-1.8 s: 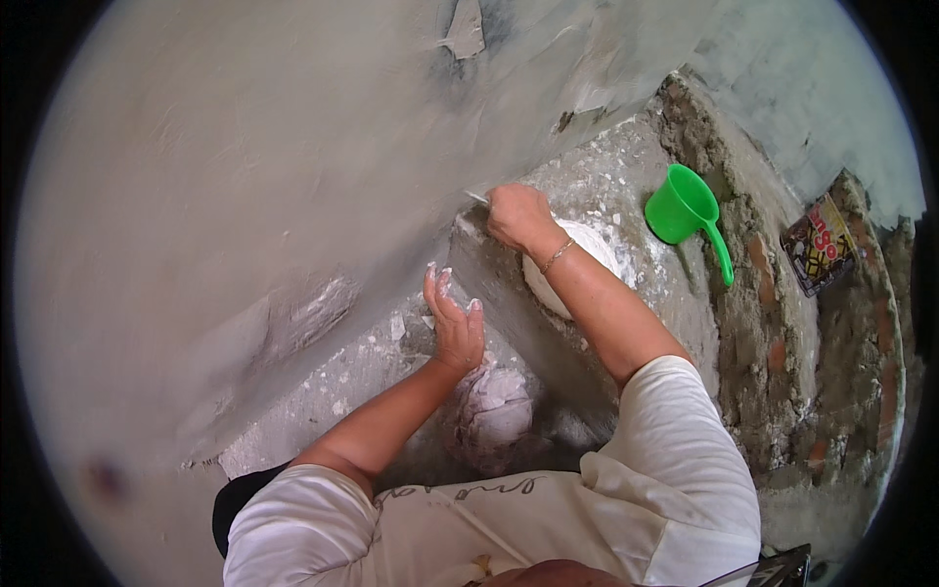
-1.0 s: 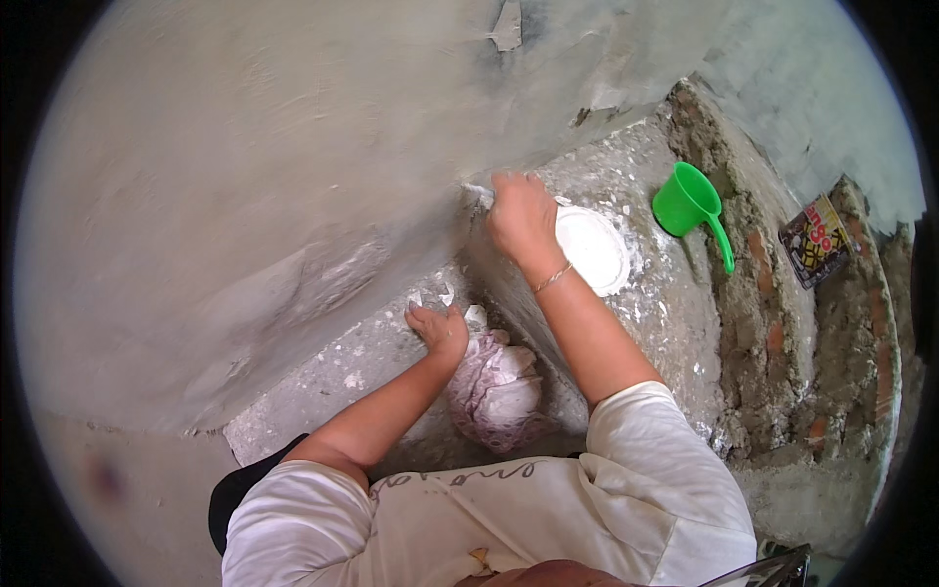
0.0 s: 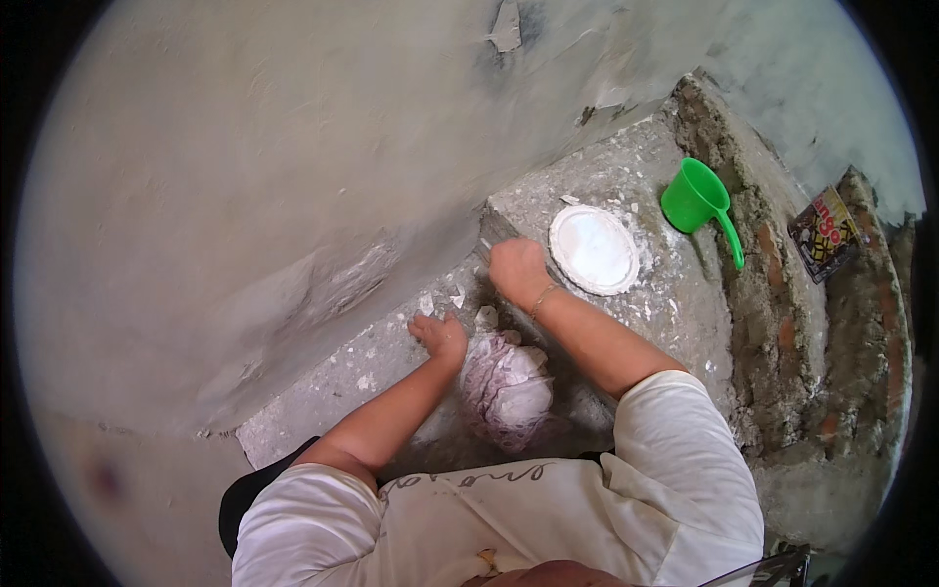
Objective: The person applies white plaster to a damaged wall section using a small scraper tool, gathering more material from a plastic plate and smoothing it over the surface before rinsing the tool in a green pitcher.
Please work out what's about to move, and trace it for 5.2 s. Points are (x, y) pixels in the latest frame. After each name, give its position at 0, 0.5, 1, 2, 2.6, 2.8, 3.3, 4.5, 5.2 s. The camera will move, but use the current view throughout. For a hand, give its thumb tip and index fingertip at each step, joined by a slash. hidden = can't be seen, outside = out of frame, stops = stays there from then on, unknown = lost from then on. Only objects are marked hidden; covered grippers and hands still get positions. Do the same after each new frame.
plaster-covered rectangular scraper: (487, 245) (485, 285) (500, 263) (495, 241) (642, 239) (640, 235) (627, 217) (617, 211) (629, 216)
left hand: (449, 315)/(417, 318) (442, 274)/(454, 288) (493, 276)/(495, 264) (412, 301)/(416, 304) (562, 286)/(533, 240) (578, 285)/(552, 241) (571, 284)/(545, 243) (578, 280)/(529, 222) (576, 279)/(531, 226)
right hand: (498, 263)/(500, 266) (522, 297)/(510, 281) (545, 278)/(545, 250) (500, 253)/(504, 252) (658, 229)/(660, 214) (655, 229)/(662, 215) (634, 218)/(641, 199) (614, 218)/(616, 212) (631, 213)/(639, 202)

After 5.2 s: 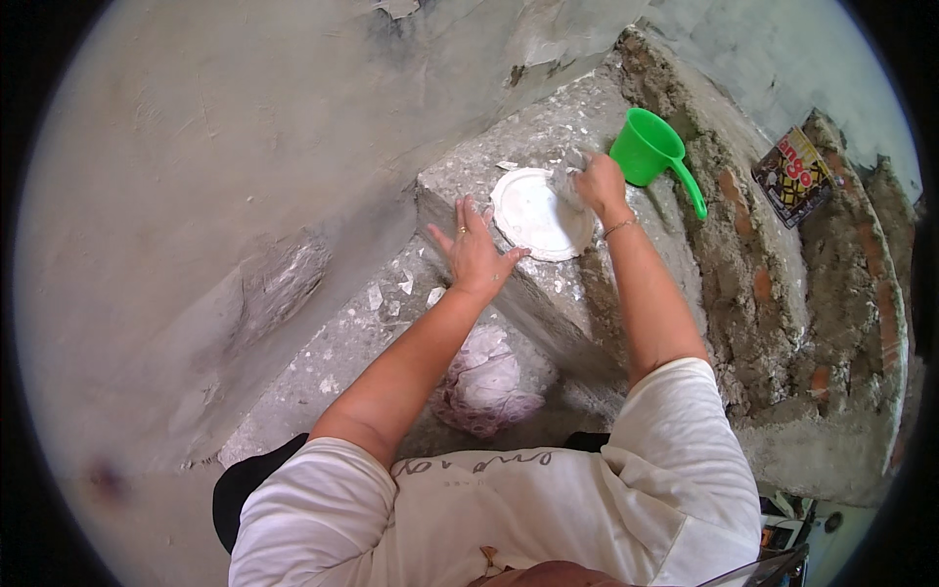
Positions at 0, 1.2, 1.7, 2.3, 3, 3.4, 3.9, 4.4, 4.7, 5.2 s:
plaster-covered rectangular scraper: (572, 175) (558, 208) (568, 213) (557, 215) (604, 204) (603, 213) (565, 184) (562, 173) (515, 175) (512, 174)
left hand: (521, 249)/(464, 199) (520, 255)/(495, 218) unknown
right hand: (574, 171)/(582, 159) (571, 202)/(580, 206) (580, 206)/(587, 206) (571, 209)/(576, 211) (612, 199)/(617, 203) (607, 205)/(612, 211) (573, 180)/(583, 184) (562, 159)/(563, 151) (531, 179)/(528, 168) (516, 182)/(513, 170)

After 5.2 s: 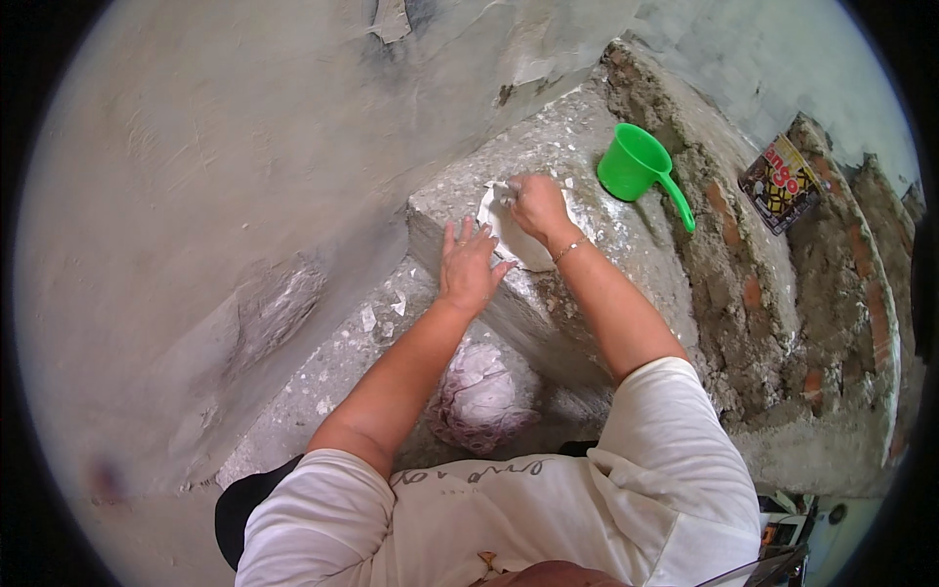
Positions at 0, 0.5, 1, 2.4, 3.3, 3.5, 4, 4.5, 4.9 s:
plaster-covered rectangular scraper: (509, 194) (508, 192) (543, 225) (527, 229) (543, 147) (544, 126) (495, 115) (522, 118) (545, 100)
left hand: (510, 265)/(496, 240) (511, 263)/(482, 223) (510, 261)/(474, 219) (514, 255)/(495, 241) (475, 237)/(449, 206) (476, 243)/(437, 214) (477, 244)/(435, 215) (480, 245)/(437, 212) (485, 249)/(442, 215)
right hand: (514, 201)/(510, 189) (519, 202)/(512, 192) (543, 219)/(541, 212) (535, 211)/(544, 213) (550, 155)/(549, 145) (550, 132)/(566, 125) (498, 130)/(500, 115) (539, 117)/(539, 108) (552, 105)/(560, 99)

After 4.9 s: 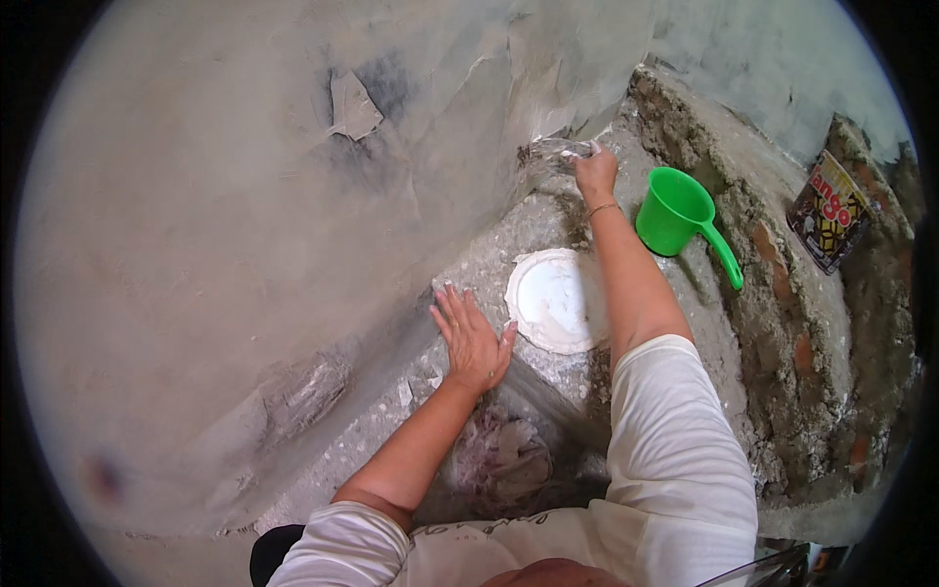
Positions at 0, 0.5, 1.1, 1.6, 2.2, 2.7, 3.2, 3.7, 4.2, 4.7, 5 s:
plaster-covered rectangular scraper: (558, 153) (526, 163) (507, 170) (495, 168) (517, 159) (508, 162) (600, 141) (590, 145) (603, 146) (602, 135) (580, 134)
right hand: (566, 157)/(574, 149) (528, 178)/(526, 169) (503, 190)/(503, 181) (490, 182)/(497, 179) (510, 174)/(517, 171) (500, 171)/(505, 168) (587, 153)/(586, 153) (583, 150)/(586, 152) (586, 156)/(585, 161) (603, 144)/(603, 145) (586, 142)/(585, 145)

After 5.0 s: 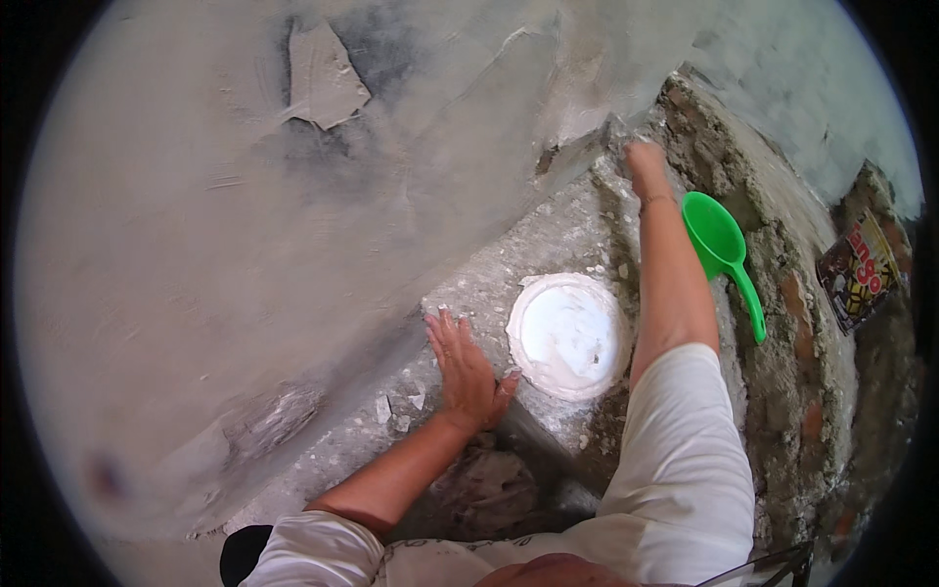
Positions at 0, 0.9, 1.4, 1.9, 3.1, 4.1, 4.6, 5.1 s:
plaster-covered rectangular scraper: (627, 138) (590, 202) (580, 206) (583, 207) (651, 134) (639, 248) (686, 386) (572, 395)
right hand: (632, 148)/(630, 150) (591, 197)/(586, 203) (566, 205)/(567, 202) (595, 215)/(586, 198) (644, 154)/(641, 138) (650, 272)/(656, 256) (708, 386)/(702, 377) (600, 445)/(595, 425)

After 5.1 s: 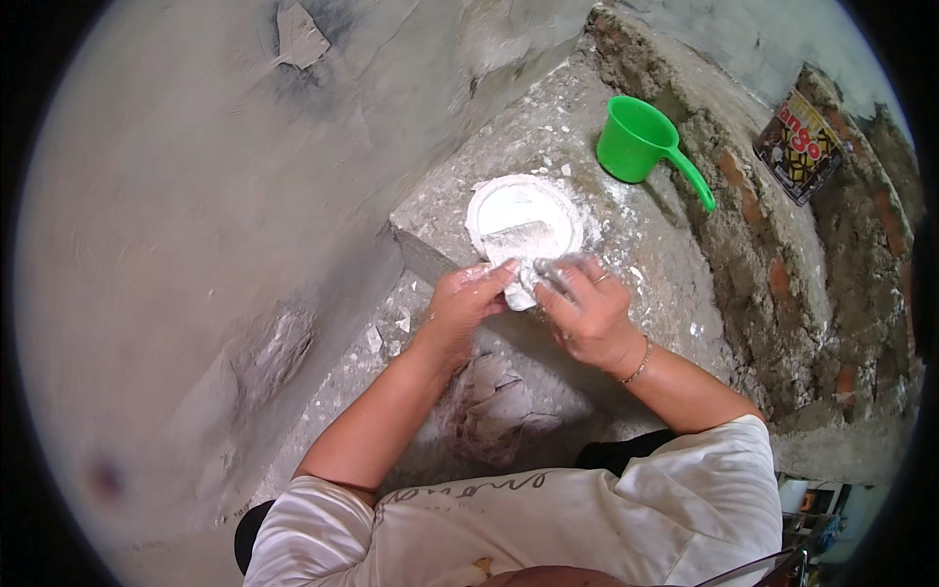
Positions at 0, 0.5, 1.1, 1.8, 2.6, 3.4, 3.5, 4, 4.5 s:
plaster-covered rectangular scraper: (521, 261) (485, 264) (487, 269) (524, 254) (540, 250) (612, 192) (620, 183) (626, 216) (643, 232)
left hand: (503, 265)/(513, 269) (481, 282)/(481, 265) (474, 285)/(477, 274) (518, 282)/(519, 256) (537, 308)/(533, 270) (593, 217)/(583, 205) (596, 205)/(590, 194) (619, 199)/(616, 201) (620, 224)/(625, 221)
right hand: (559, 305)/(546, 281) (599, 295)/(625, 253) (583, 370)/(605, 312) (570, 382)/(612, 319) (570, 369)/(596, 318) (620, 305)/(664, 212) (634, 305)/(671, 210) (641, 338)/(664, 240) (655, 303)/(661, 206)

